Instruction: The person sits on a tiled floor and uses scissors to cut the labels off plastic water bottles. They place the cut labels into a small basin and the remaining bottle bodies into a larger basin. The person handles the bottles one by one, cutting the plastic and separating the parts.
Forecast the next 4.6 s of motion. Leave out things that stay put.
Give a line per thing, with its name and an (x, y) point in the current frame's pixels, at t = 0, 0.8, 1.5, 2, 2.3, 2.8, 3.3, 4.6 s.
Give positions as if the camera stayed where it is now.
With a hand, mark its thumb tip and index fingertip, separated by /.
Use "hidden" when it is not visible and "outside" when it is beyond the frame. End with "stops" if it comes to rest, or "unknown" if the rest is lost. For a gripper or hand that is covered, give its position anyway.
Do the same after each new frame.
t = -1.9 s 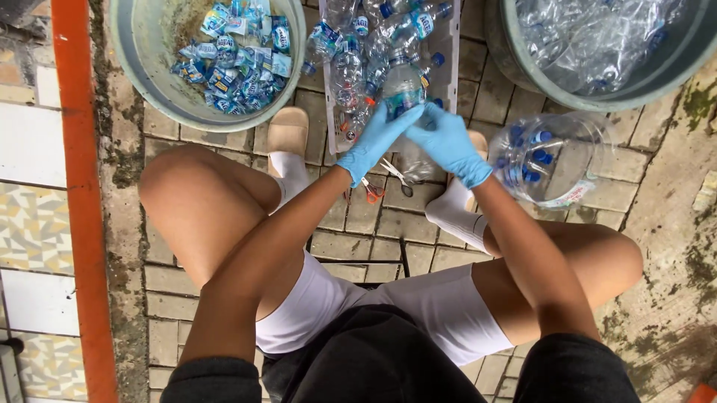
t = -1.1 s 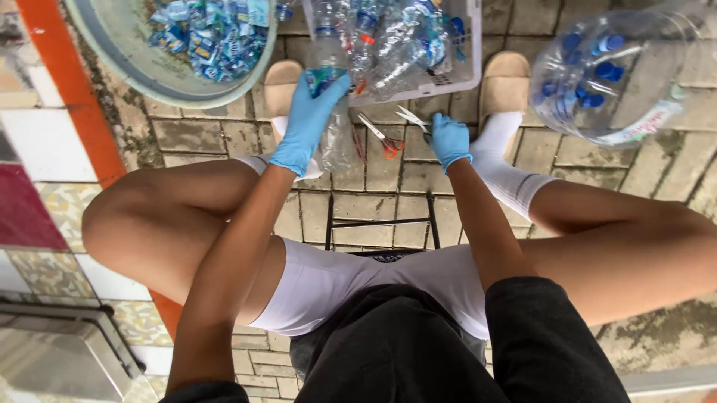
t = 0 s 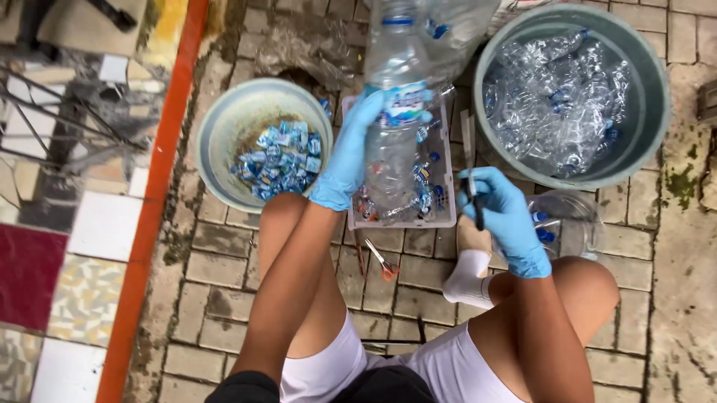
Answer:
clear plastic water bottle: (395, 123) (403, 128) (400, 128) (400, 128) (412, 136) (405, 134) (421, 145) (415, 141)
black-handled scissors: (472, 179) (431, 185) (430, 188) (429, 186) (433, 186) (430, 185) (439, 180) (433, 183)
blue Aqua bottle label: (401, 105) (405, 109) (403, 108) (404, 108) (417, 120) (411, 119) (428, 131) (424, 125)
left hand: (400, 96)/(399, 79) (388, 99)/(418, 96) (390, 104)/(378, 78) (400, 102)/(393, 78) (415, 107)/(401, 81) (403, 107)/(395, 83) (428, 116)/(419, 102) (426, 112)/(402, 83)
right hand: (457, 208)/(461, 174) (429, 213)/(430, 186) (426, 209)/(429, 184) (427, 206)/(431, 183) (430, 205)/(433, 181) (429, 206)/(432, 183) (435, 206)/(439, 182) (434, 207)/(437, 185)

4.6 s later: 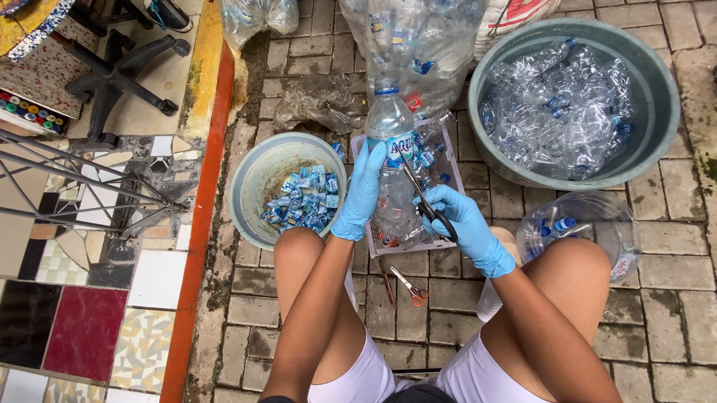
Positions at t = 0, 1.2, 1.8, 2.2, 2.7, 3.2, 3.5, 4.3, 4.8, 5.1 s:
clear plastic water bottle: (394, 163) (406, 168) (348, 159) (333, 160) (334, 165) (260, 179) (232, 183) (261, 184) (226, 181) (182, 178)
black-handled scissors: (422, 199) (430, 195) (451, 247) (464, 288) (450, 270) stops
blue Aqua bottle label: (399, 149) (411, 160) (335, 131) (327, 135) (330, 150) (267, 164) (232, 170) (203, 167) (254, 140) (255, 171)
left hand: (394, 138)/(377, 118) (407, 153)/(393, 123) (335, 128)/(336, 127) (314, 142)/(322, 130) (347, 143)/(329, 125) (277, 178)/(229, 148) (249, 182)/(206, 157) (269, 203)/(236, 175) (243, 203)/(202, 167) (210, 189)/(149, 177)
right hand: (425, 220)/(425, 200) (430, 215)/(433, 198) (452, 249)/(448, 245) (460, 291)/(459, 290) (397, 213)/(399, 209) (291, 153)/(295, 160) (248, 159)/(255, 167) (195, 154)/(203, 160) (244, 141)/(246, 146) (254, 168)/(260, 178)

